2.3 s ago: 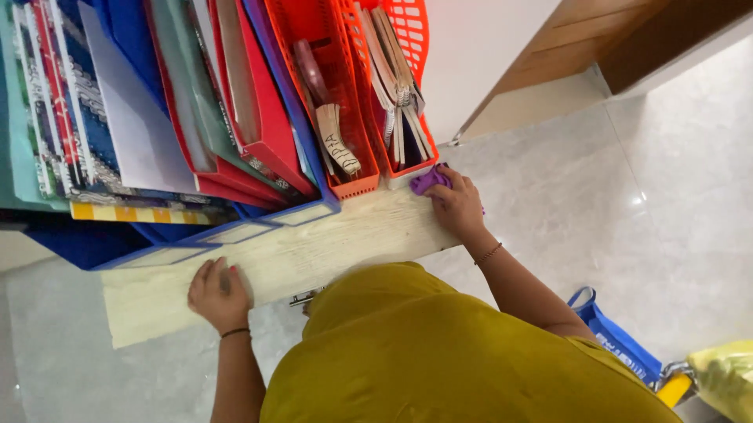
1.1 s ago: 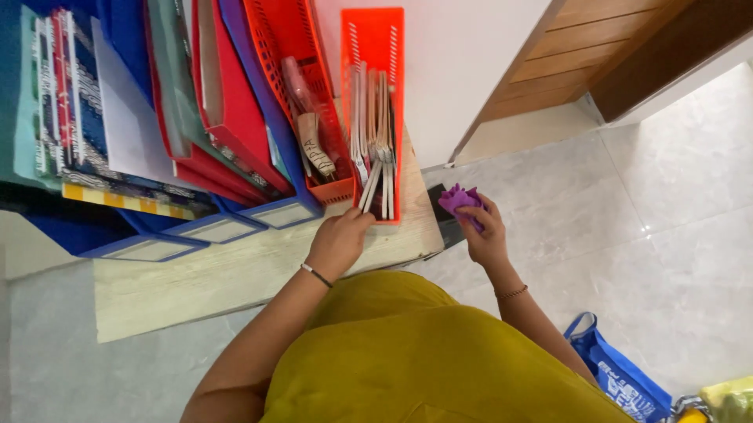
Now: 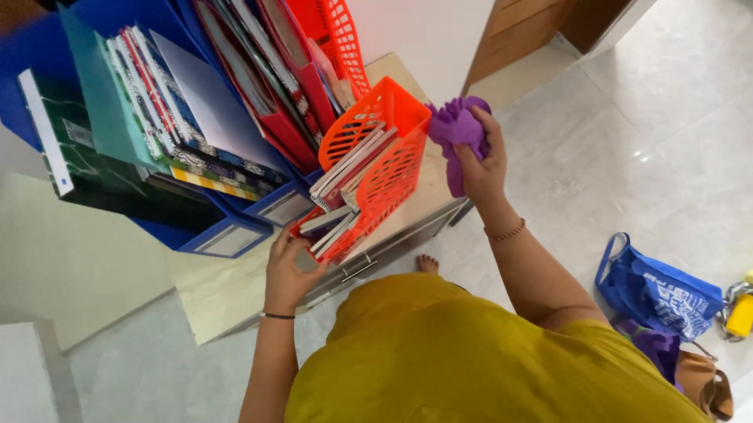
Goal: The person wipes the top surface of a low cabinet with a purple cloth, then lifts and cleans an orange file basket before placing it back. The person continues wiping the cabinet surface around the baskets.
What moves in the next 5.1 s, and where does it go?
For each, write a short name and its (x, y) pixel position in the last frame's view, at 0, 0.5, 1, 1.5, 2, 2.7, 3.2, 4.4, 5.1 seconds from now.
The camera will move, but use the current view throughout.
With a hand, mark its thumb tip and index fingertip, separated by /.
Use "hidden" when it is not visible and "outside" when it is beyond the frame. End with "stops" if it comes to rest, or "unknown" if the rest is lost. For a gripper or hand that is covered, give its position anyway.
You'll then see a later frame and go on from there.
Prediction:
purple cleaning cloth: (459, 134) (431, 165) (398, 213) (429, 189) (432, 158) (430, 159) (431, 157) (439, 130) (456, 169)
orange file basket with notebooks: (365, 176) (364, 172) (369, 171) (374, 166) (379, 167) (384, 168) (386, 167) (352, 178) (356, 216)
left hand: (327, 260)/(308, 245) (330, 261)/(312, 246) (334, 262)/(313, 245) (340, 263)/(285, 229) (342, 258)/(304, 229) (344, 256)/(304, 228) (345, 255)/(306, 228) (335, 262)/(287, 246) (302, 252)/(285, 236)
right hand: (458, 142)/(478, 108) (433, 165)/(434, 143) (402, 223)/(395, 212) (433, 197)/(431, 182) (416, 169)/(423, 149) (413, 164)/(419, 147) (414, 165)/(421, 148) (442, 128)/(440, 109) (457, 167)/(432, 157)

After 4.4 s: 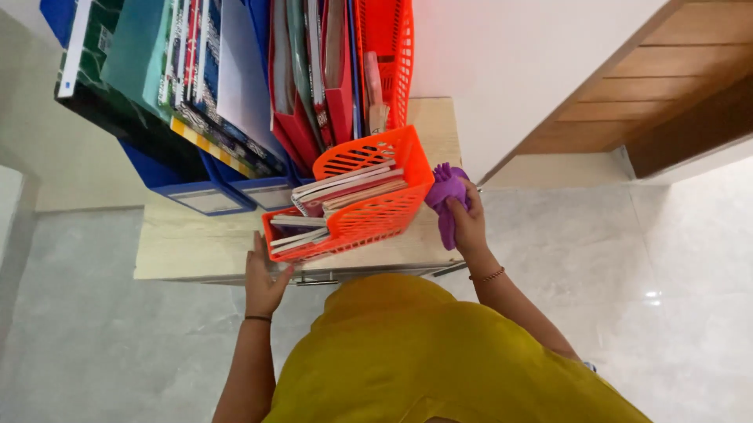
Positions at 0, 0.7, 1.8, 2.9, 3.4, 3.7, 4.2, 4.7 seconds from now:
purple cleaning cloth: (446, 196) (438, 244) (435, 249) (415, 273) (381, 254) (370, 251) (390, 252) (370, 250)
orange file basket with notebooks: (351, 197) (337, 234) (348, 233) (366, 220) (361, 199) stops
left hand: (292, 268)/(256, 233) (264, 246)/(258, 224) (269, 243)/(264, 221) (294, 261)/(285, 210) (292, 265)/(277, 209) stops
right hand: (449, 196)/(456, 178) (439, 243)/(423, 222) (413, 221)/(410, 196) (420, 263)/(440, 247) (374, 260)/(381, 250) (359, 256)/(369, 245) (393, 258)/(402, 249) (368, 257)/(379, 241)

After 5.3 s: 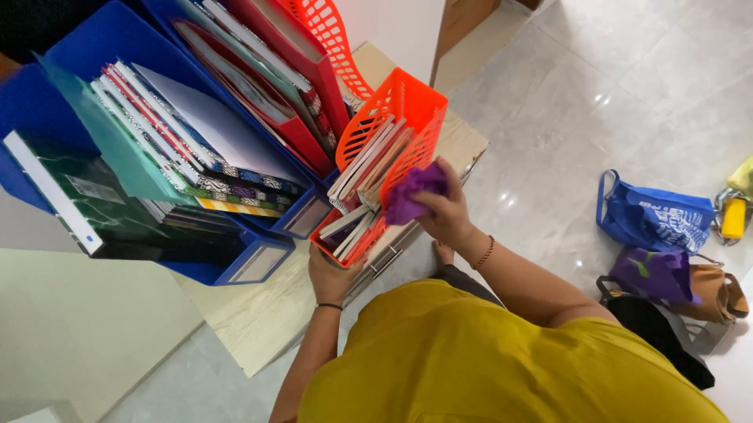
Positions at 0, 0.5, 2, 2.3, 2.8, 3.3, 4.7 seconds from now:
purple cleaning cloth: (414, 193) (453, 141) (476, 159) (474, 114) (421, 188) (371, 215) (404, 188)
orange file basket with notebooks: (382, 167) (378, 169) (429, 154) (438, 164) (433, 180) (433, 193) (437, 191)
left hand: (368, 259)/(319, 233) (369, 261)/(320, 234) (494, 153)/(439, 92) (522, 169)/(449, 128) (538, 187)/(475, 160) (541, 200)/(480, 167) (541, 197)/(475, 168)
right hand: (408, 203)/(411, 195) (455, 146)/(454, 118) (474, 165)/(425, 142) (473, 123)/(431, 95) (423, 186)/(391, 190) (370, 218)/(350, 216) (410, 188)/(389, 191)

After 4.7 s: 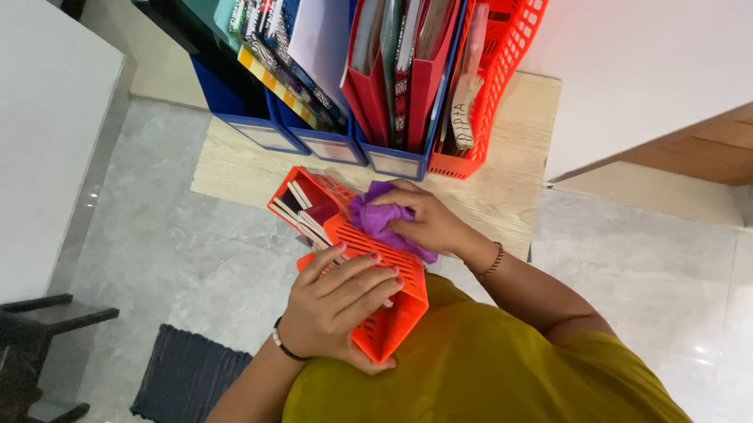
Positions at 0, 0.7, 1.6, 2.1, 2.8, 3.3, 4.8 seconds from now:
purple cleaning cloth: (384, 217) (473, 219) (471, 221) (476, 268) (425, 232) (399, 220) (491, 232)
orange file basket with notebooks: (353, 258) (362, 230) (389, 203) (398, 181) (430, 170) (432, 168) (420, 171)
left hand: (401, 366)/(399, 283) (427, 308)/(406, 214) (395, 258)/(404, 151) (318, 222)/(311, 155) (343, 216)/(340, 158) stops
right hand: (389, 223)/(369, 205) (478, 224)/(477, 207) (457, 232)/(471, 212) (467, 263)/(484, 268) (412, 227)/(431, 227) (387, 220)/(401, 220) (475, 213)/(473, 186)

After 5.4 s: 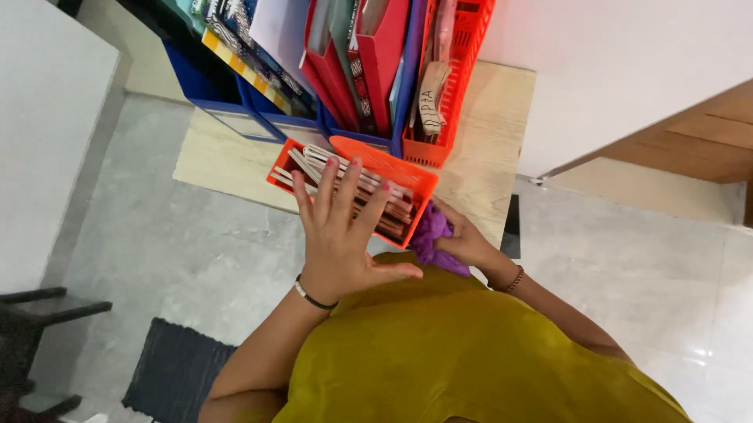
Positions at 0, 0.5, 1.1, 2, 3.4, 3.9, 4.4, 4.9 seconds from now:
purple cleaning cloth: (433, 237) (429, 229) (369, 204) (370, 220) (395, 242) (294, 186) (349, 202) (361, 233)
orange file basket with notebooks: (355, 192) (339, 212) (320, 220) (307, 219) (350, 160) (362, 152) (356, 143) (351, 149)
left hand: (429, 275)/(393, 182) (379, 278)/(385, 220) (334, 299)/(351, 252) (324, 297)/(339, 246) (240, 200)/(235, 125) (298, 188)/(288, 122) (283, 177)/(273, 115) (291, 199)/(286, 139)
right hand: (426, 252)/(418, 197) (424, 240)/(405, 214) (362, 208)/(353, 192) (369, 220)/(358, 221) (391, 242)/(401, 227) (290, 199)/(292, 179) (332, 208)/(348, 196) (356, 239)/(383, 213)

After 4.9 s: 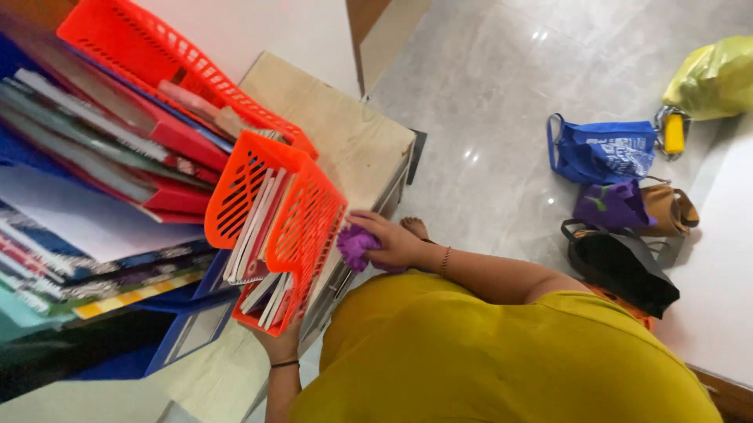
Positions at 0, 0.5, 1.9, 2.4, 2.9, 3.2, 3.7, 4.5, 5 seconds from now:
purple cleaning cloth: (359, 247) (389, 179) (413, 120) (385, 108) (361, 105) (370, 100) (312, 291) (382, 144) (333, 218)
orange file basket with notebooks: (274, 229) (334, 142) (316, 65) (278, 31) (293, 110) stops
left hand: (303, 310)/(240, 297) (359, 238)/(301, 235) (393, 169)/(345, 158) (367, 130)/(322, 128) (361, 149)/(326, 147) (367, 197)/(343, 185) (322, 308)/(298, 299) (337, 273)/(314, 259) (376, 255)/(351, 241)
right hand: (363, 254)/(346, 219) (393, 190)/(380, 143) (417, 135)/(379, 117) (375, 123)/(355, 99) (347, 117)/(335, 92) (366, 109)/(361, 71) (323, 294)/(297, 280) (386, 149)/(381, 105) (339, 201)/(318, 165)

